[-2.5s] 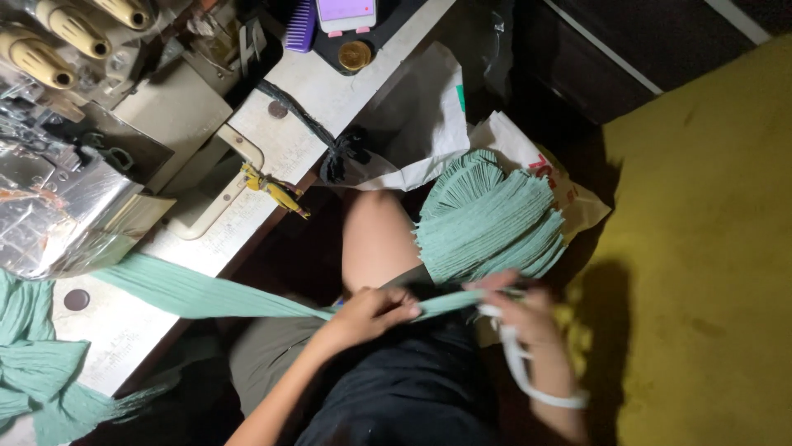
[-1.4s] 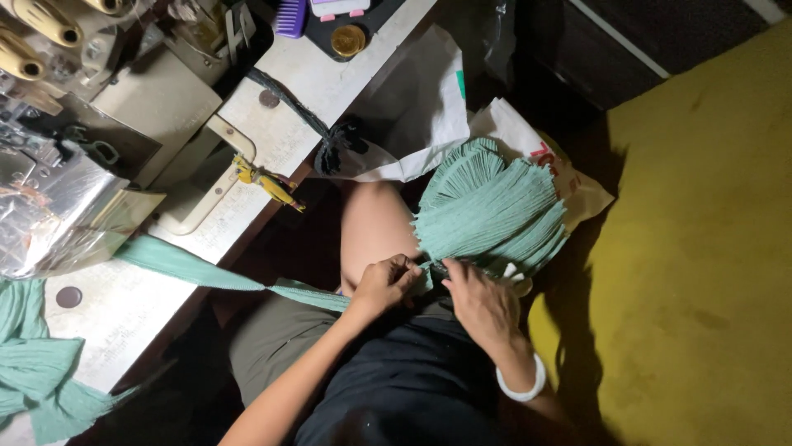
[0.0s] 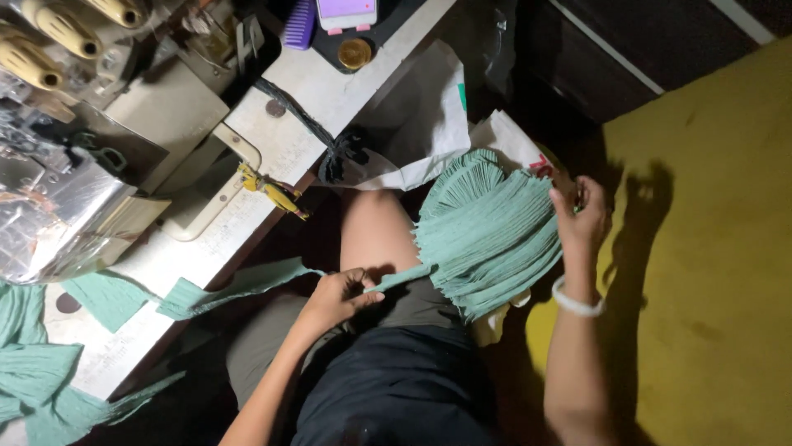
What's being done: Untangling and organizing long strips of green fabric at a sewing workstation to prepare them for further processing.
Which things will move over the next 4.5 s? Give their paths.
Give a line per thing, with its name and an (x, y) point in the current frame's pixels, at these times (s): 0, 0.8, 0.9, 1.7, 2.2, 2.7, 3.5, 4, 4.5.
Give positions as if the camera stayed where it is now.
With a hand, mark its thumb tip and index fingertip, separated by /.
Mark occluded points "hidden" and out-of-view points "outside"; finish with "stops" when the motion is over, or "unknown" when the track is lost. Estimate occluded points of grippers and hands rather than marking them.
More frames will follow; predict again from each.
long chain of green fabric strips: (346, 285) (376, 309) (377, 309) (407, 342) (428, 339) (407, 342) (345, 296) (359, 301) (403, 335)
thread snips with white cord: (579, 202) (453, 285) (448, 275) (515, 307) (597, 285) (660, 267) (443, 278) (467, 296) (635, 249)
left hand: (384, 298)/(373, 291) (388, 304)/(380, 302) (389, 307)/(381, 303) (418, 342)/(448, 319) (412, 354)/(430, 350) (405, 351)/(418, 338) (408, 280)/(396, 285) (428, 297)/(425, 301) (402, 339)/(411, 323)
right hand: (552, 189)/(582, 180) (454, 293)/(455, 275) (448, 286)/(451, 268) (487, 331)/(470, 275) (452, 355)/(436, 331) (630, 263)/(639, 259) (447, 289)/(448, 269) (434, 313)/(447, 272) (606, 239)/(607, 249)

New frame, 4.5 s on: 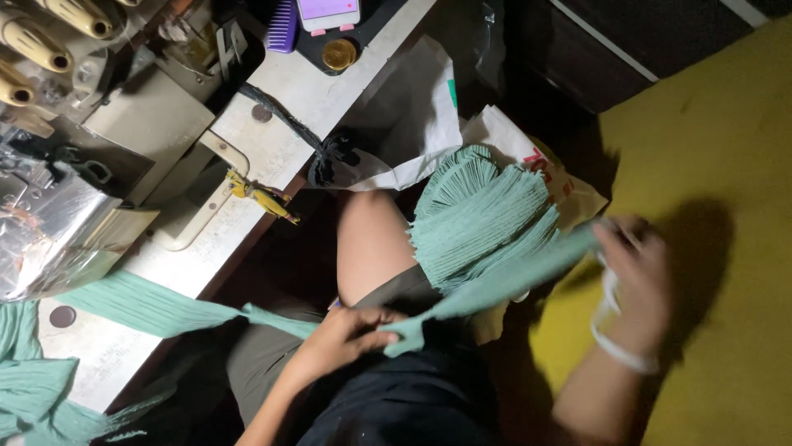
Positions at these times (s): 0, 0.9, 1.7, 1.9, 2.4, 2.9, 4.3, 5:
long chain of green fabric strips: (398, 334) (337, 311) (367, 310) (338, 304) (339, 309) (387, 339) (348, 311) (372, 317)
thread snips with white cord: (629, 238) (433, 276) (434, 278) (434, 279) (434, 280) (530, 306) (450, 296) (580, 201)
left hand: (396, 339)/(406, 322) (404, 287)/(402, 289) (400, 297)/(391, 298) (396, 284)/(390, 283) (396, 289)/(395, 288) (398, 345)/(408, 325) (426, 286)/(417, 271) (398, 319)/(390, 321)
right hand: (599, 229)/(600, 240) (433, 286)/(432, 266) (533, 189)/(549, 186) (528, 202)/(573, 182) (435, 290)/(435, 273) (503, 317)/(509, 313) (415, 306)/(421, 287) (558, 193)/(564, 190)

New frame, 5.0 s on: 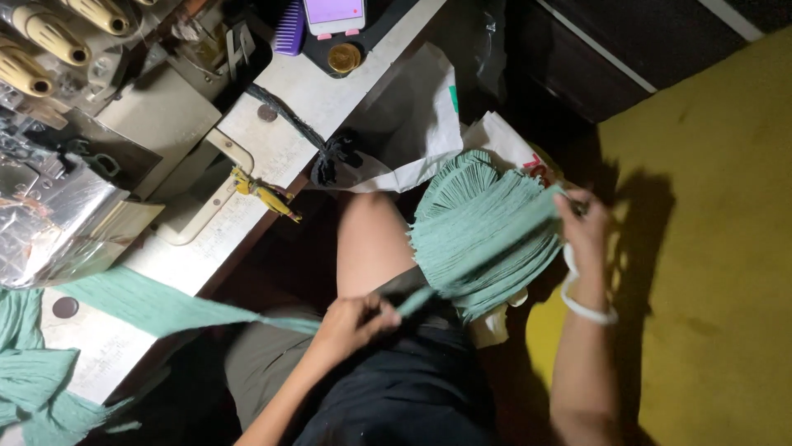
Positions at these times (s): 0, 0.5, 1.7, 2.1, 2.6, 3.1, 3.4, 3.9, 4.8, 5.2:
long chain of green fabric strips: (371, 317) (337, 305) (376, 339) (345, 310) (342, 314) (353, 316) (384, 334) (346, 308) (376, 328) (354, 316)
thread snips with white cord: (579, 207) (451, 285) (559, 300) (566, 196) (437, 282) (478, 299) (647, 274) (615, 287) (558, 309) (575, 197)
left hand: (397, 319)/(389, 321) (403, 299)/(391, 295) (403, 349)/(420, 311) (412, 290)/(406, 287) (409, 292)/(403, 297) (421, 332)/(411, 294) (379, 336)/(383, 331) (401, 297)/(395, 289) (388, 341)/(388, 306) (412, 304)/(400, 305)
right hand: (558, 199)/(564, 197) (452, 299)/(451, 277) (531, 313)/(531, 299) (539, 193)/(553, 196) (437, 292)/(443, 274) (442, 303)/(451, 292) (616, 258)/(637, 289) (520, 229)/(558, 214) (530, 320)/(535, 314) (544, 198)/(564, 195)

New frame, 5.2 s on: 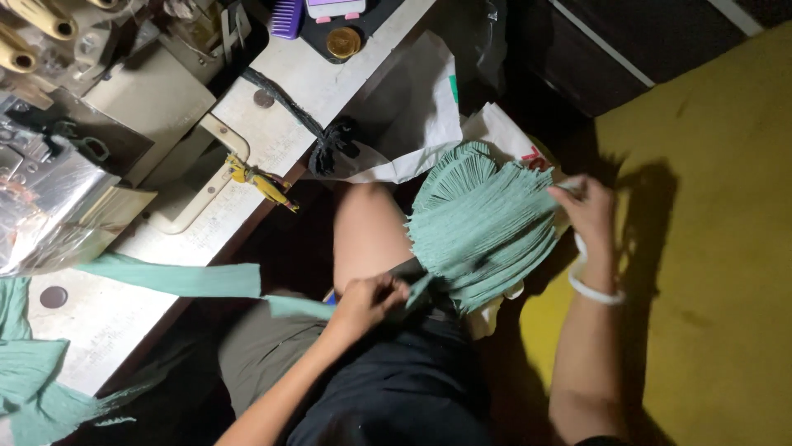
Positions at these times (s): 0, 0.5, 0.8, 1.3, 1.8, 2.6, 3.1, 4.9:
long chain of green fabric strips: (353, 307) (342, 302) (341, 301) (372, 356) (334, 299) (349, 309) (375, 326) (272, 351)
thread snips with white cord: (575, 190) (441, 278) (437, 277) (637, 263) (571, 214) (455, 298) (616, 232) (426, 297)
loose heap of green fabric strips: (27, 367) (27, 367) (27, 367) (27, 367) (27, 367) (27, 367) (27, 367) outside
left hand: (412, 295)/(400, 297) (402, 286)/(400, 283) (401, 287)/(398, 286) (379, 348)/(370, 351) (388, 289)/(383, 288) (419, 310)/(417, 308) (389, 318)/(372, 328) outside
right hand: (545, 190)/(564, 188) (440, 291)/(442, 270) (432, 289)/(440, 264) (606, 250)/(616, 267) (544, 204)/(578, 191) (432, 308)/(432, 265) (583, 227)/(593, 233) (401, 312)/(408, 309)

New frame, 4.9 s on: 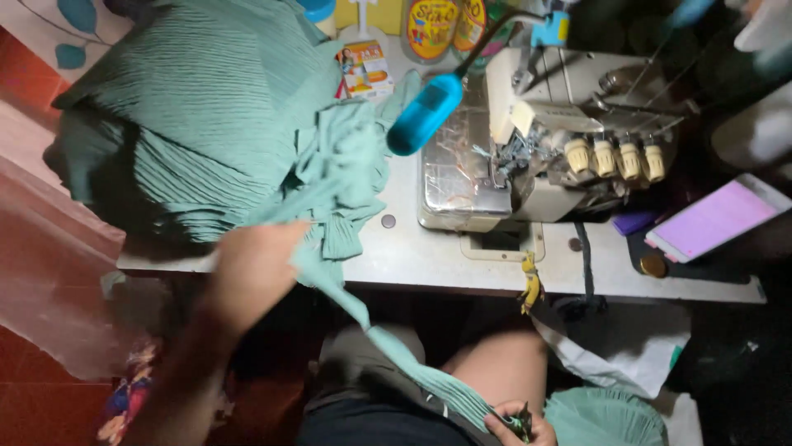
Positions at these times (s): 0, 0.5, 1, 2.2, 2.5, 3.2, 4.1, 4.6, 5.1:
long chain of green fabric strips: (402, 357) (412, 301) (431, 353) (498, 367) (527, 385) outside (525, 383) (544, 399) (554, 403)
thread snips with white cord: (520, 424) (572, 403) (621, 384) (750, 396) (624, 445) outside outside (581, 414) (584, 414)
loose heap of green fabric strips: (334, 192) (265, 199) (297, 363) hidden hidden hidden hidden hidden hidden
left hand: (275, 250)/(304, 226) (307, 139)/(314, 128) (293, 331)/(299, 304) (500, 371)/(487, 369) (531, 390)/(515, 388) outside (537, 391)/(519, 387) (553, 405)/(538, 403) (558, 407)/(545, 407)

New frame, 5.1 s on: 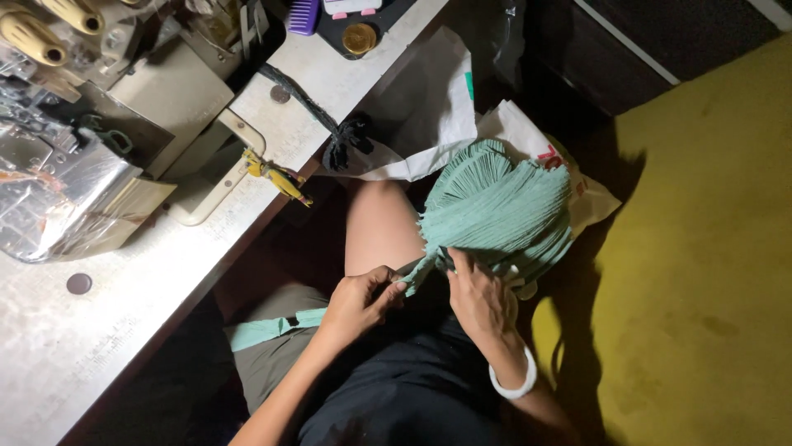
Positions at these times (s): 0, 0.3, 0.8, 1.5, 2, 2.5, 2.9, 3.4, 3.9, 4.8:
long chain of green fabric strips: (402, 282) (402, 278) (404, 280) (418, 328) (393, 278) (404, 279) (421, 308) (396, 289) (421, 281) (386, 293)
thread snips with white cord: (445, 260) (458, 268) (479, 272) (636, 279) (600, 233) (562, 236) (578, 227) (598, 215) (621, 202) (445, 269)
left hand: (404, 286)/(399, 291) (403, 284)/(397, 291) (403, 268)/(404, 282) (396, 329)/(394, 333) (397, 280)/(388, 279) (393, 290)/(384, 288) (412, 329)/(391, 331) (345, 288)/(340, 288) (413, 282)/(400, 295) (411, 284)/(408, 286)
right hand: (450, 271)/(450, 254) (457, 281)/(463, 261) (440, 293)/(456, 235) (638, 259)/(641, 244) (552, 230)/(576, 205) (548, 239)/(555, 231) (609, 256)/(605, 249) (459, 308)/(459, 297) (589, 206)/(593, 201) (453, 286)/(449, 267)

